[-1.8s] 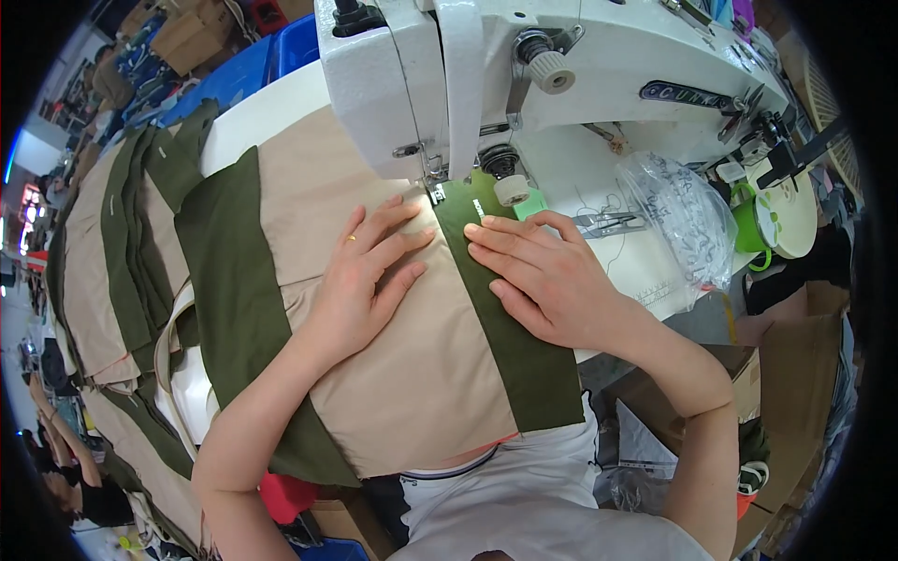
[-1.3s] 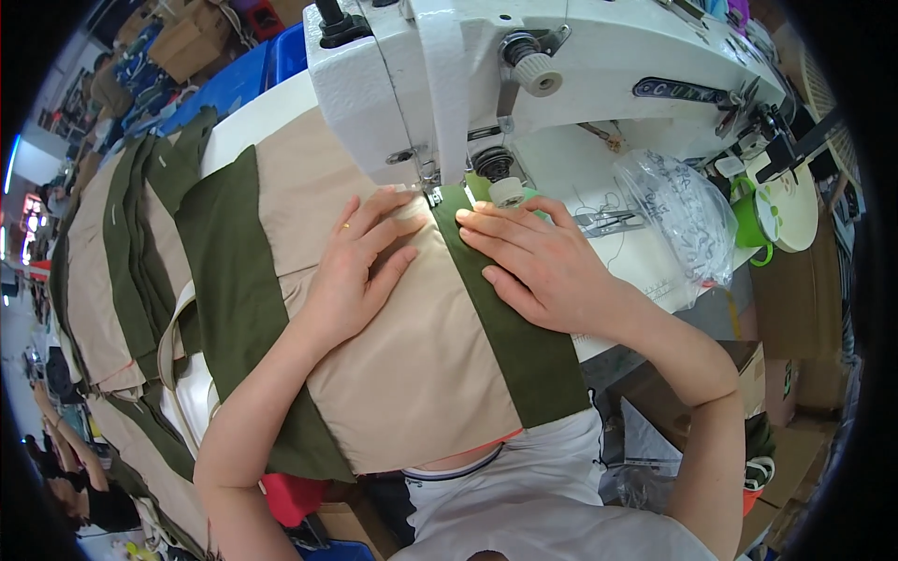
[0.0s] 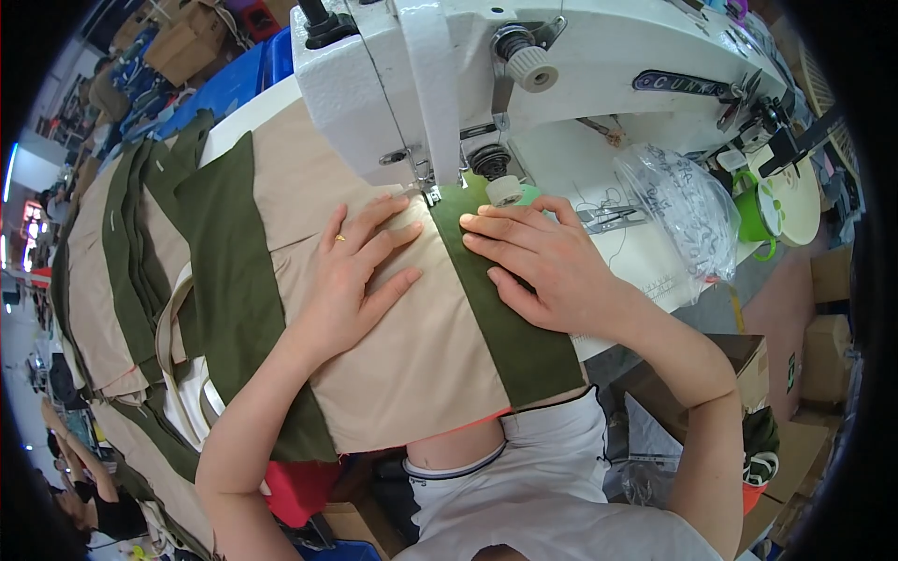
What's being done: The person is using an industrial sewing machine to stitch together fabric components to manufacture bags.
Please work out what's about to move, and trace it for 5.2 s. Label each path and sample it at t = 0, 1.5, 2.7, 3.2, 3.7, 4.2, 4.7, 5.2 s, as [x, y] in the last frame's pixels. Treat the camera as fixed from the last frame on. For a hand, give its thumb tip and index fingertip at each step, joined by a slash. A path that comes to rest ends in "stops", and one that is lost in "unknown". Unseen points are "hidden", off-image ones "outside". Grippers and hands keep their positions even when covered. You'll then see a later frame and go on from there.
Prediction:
beige and olive fabric bag: [362, 236] [347, 208] [331, 192] [320, 191] [311, 179] [304, 168] [299, 161] [294, 153]
left hand: [411, 277]/[416, 228] [416, 287]/[428, 242] [419, 272]/[425, 234] [427, 312]/[442, 274] [419, 284]/[430, 251] [409, 264]/[424, 238] [400, 255]/[426, 241] [392, 242]/[418, 226]
right hand: [498, 272]/[473, 242] [502, 286]/[486, 273] [501, 279]/[480, 252] [511, 286]/[492, 276] [502, 276]/[474, 253] [502, 273]/[476, 239] [501, 270]/[470, 241] [500, 267]/[471, 229]

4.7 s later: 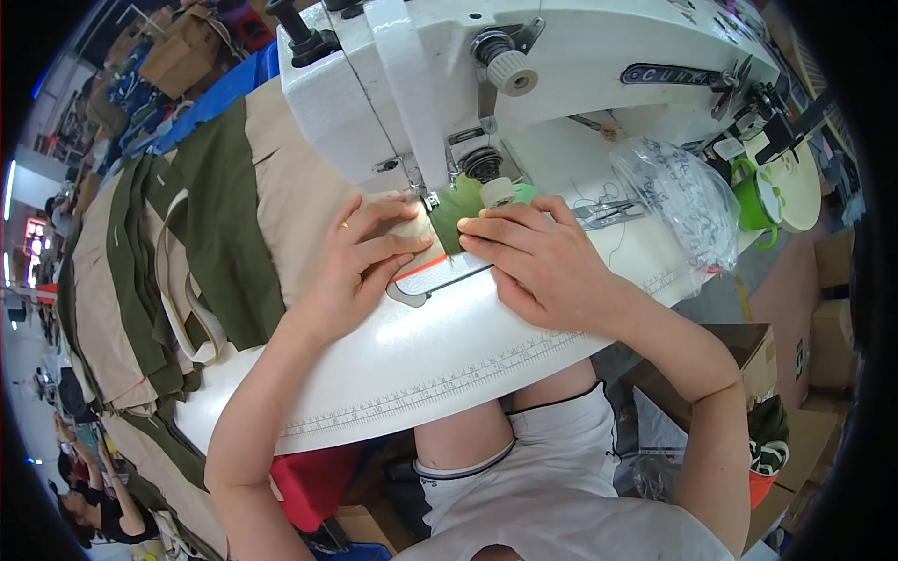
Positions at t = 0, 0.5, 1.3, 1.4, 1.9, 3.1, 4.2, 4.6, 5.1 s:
beige and olive fabric bag: [297, 171] [292, 163] [288, 154] [285, 151] [283, 151] [303, 251] [328, 253] [131, 236] [121, 283]
left hand: [402, 259]/[426, 244] [393, 247]/[418, 229] [386, 225]/[407, 207] [384, 222]/[406, 204] [383, 213]/[400, 200] [337, 396]/[367, 398] [200, 256]/[188, 252] [39, 223]/[40, 217] [118, 257]/[94, 254]
right hand: [502, 270]/[470, 243] [501, 267]/[470, 230] [498, 254]/[459, 208] [495, 254]/[457, 207] [495, 254]/[466, 213] [506, 280]/[450, 250] [485, 373]/[441, 366] [499, 365]/[462, 355] [497, 357]/[461, 350]

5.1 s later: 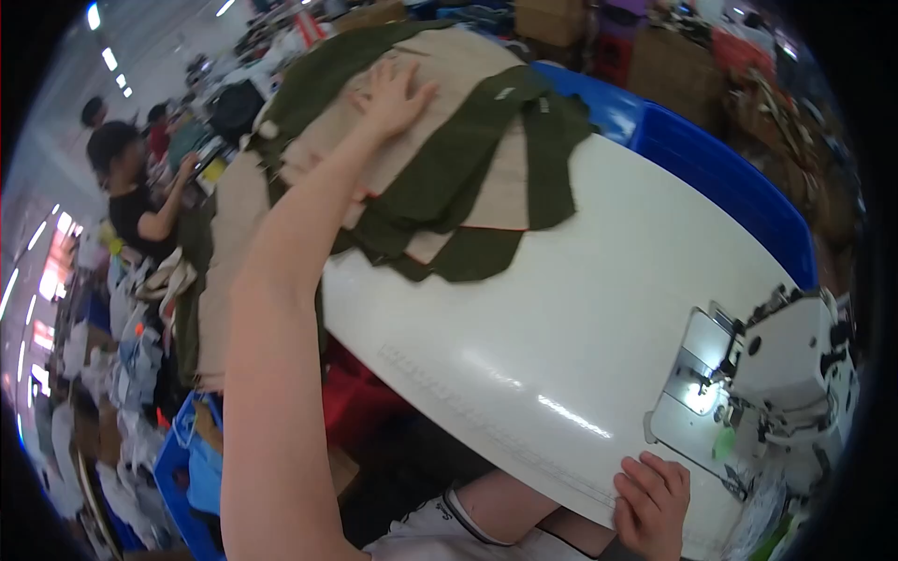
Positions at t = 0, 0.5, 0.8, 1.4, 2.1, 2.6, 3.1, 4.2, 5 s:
beige and olive fabric bag: [227, 238] [241, 266] [246, 267] [507, 337] [582, 418] [606, 444] [618, 443] [618, 448] [586, 444]
left hand: [432, 89]/[408, 58] [294, 249]/[285, 237] [183, 211]/[198, 213] [562, 328]/[576, 272] [603, 390]/[625, 361] [653, 427]/[675, 403] [657, 414]/[679, 394] [660, 412]/[679, 389] [664, 415]/[674, 405]
right hand: [623, 500]/[619, 479] [629, 491]/[624, 470] [628, 489]/[622, 468] [645, 489]/[654, 457] [627, 474]/[644, 446] [655, 460]/[679, 436] [674, 440]/[689, 425] [666, 476]/[688, 460] outside

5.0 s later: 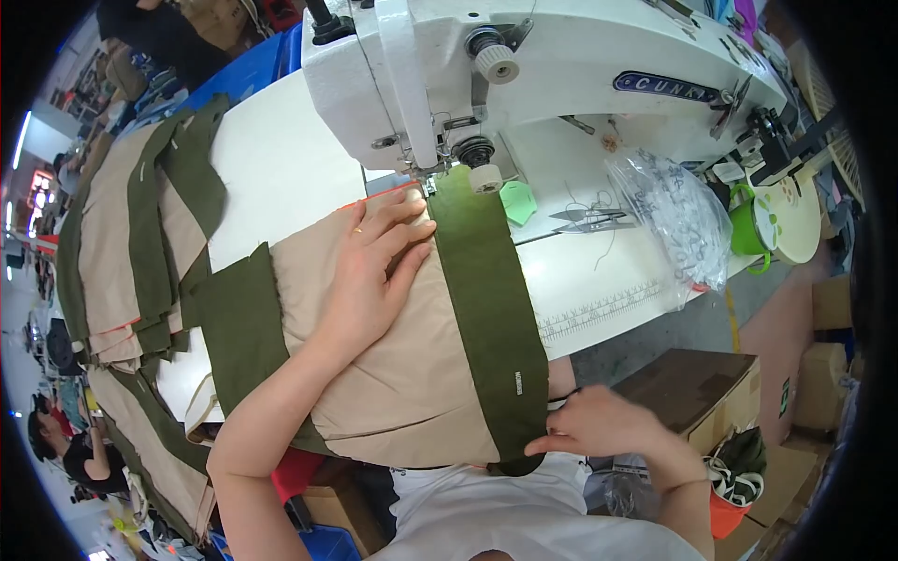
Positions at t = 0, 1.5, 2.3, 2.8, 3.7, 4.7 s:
beige and olive fabric bag: [386, 337] [381, 321] [379, 313] [377, 308] [380, 300] [378, 295]
left hand: [425, 248]/[430, 229] [416, 238]/[424, 215] [410, 224]/[413, 211] [404, 214]/[405, 198] [393, 197]/[398, 187] [301, 256]/[286, 220]
right hand: [534, 440]/[552, 431] [484, 277]/[458, 235] [481, 263]/[460, 227] [478, 252]/[454, 215] [475, 226]/[437, 192] [490, 332]/[471, 273]

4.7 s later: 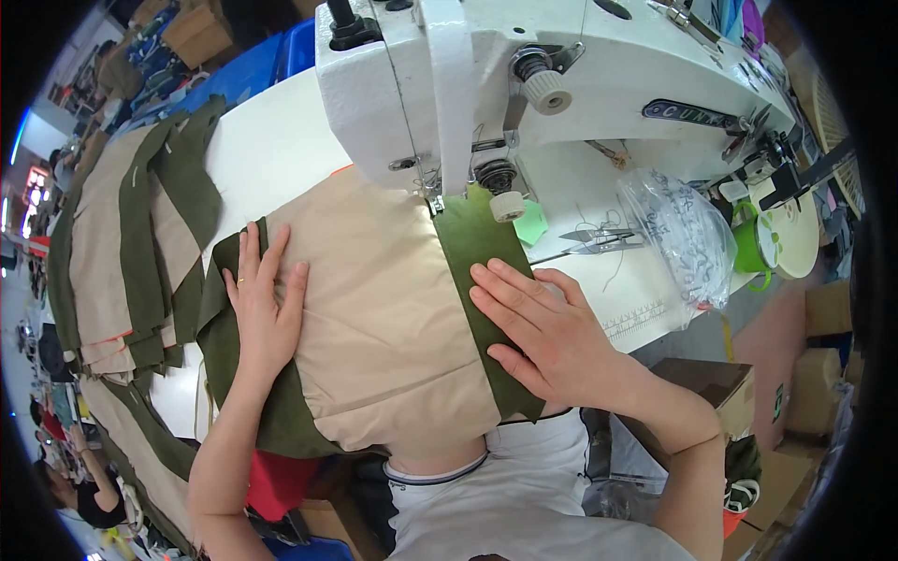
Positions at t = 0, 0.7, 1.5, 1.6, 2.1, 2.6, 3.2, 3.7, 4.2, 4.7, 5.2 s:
beige and olive fabric bag: [382, 311] [381, 309] [377, 305] [378, 304] [375, 300] [374, 299] [371, 294] [372, 288] [368, 283] [372, 278] [387, 283]
right hand: [497, 351]/[479, 292] [498, 343]/[476, 285] [492, 325]/[474, 271] [492, 322]/[473, 268] [488, 317]/[470, 263] [505, 313]/[486, 276] [496, 304]/[477, 264] [499, 294]/[475, 253] [492, 285]/[473, 245] [511, 283]/[485, 239] [528, 287]/[498, 246]

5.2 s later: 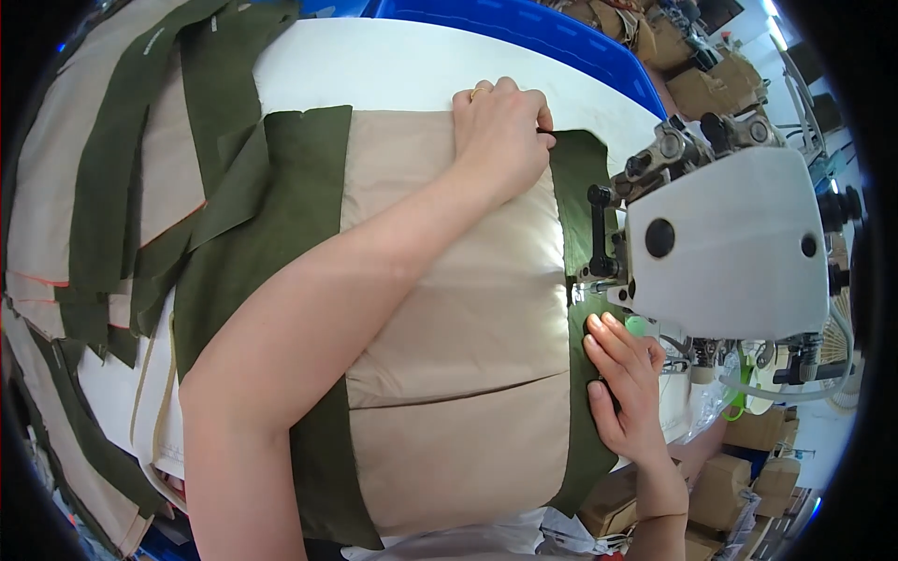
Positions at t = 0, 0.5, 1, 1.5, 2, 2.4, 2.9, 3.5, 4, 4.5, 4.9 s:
beige and olive fabric bag: [442, 330] [444, 324] [448, 322] [452, 321] [460, 360] [452, 355] [461, 369] [464, 364] [466, 358] [468, 350] [468, 340]
left hand: [551, 140]/[535, 127] [561, 109]/[557, 110] [554, 92]/[546, 97] [563, 96]/[552, 98] [484, 294]/[483, 232] [389, 285]/[391, 226] [506, 356]/[536, 325] unknown
right hand: [594, 385]/[586, 341] [596, 386]/[588, 342] [595, 389]/[588, 345] [594, 394]/[586, 349] [572, 390]/[581, 337] [546, 427]/[554, 374] [555, 412]/[556, 372] [563, 405]/[560, 369] [564, 399]/[561, 362] [564, 393]/[562, 359] [564, 382]/[563, 346]

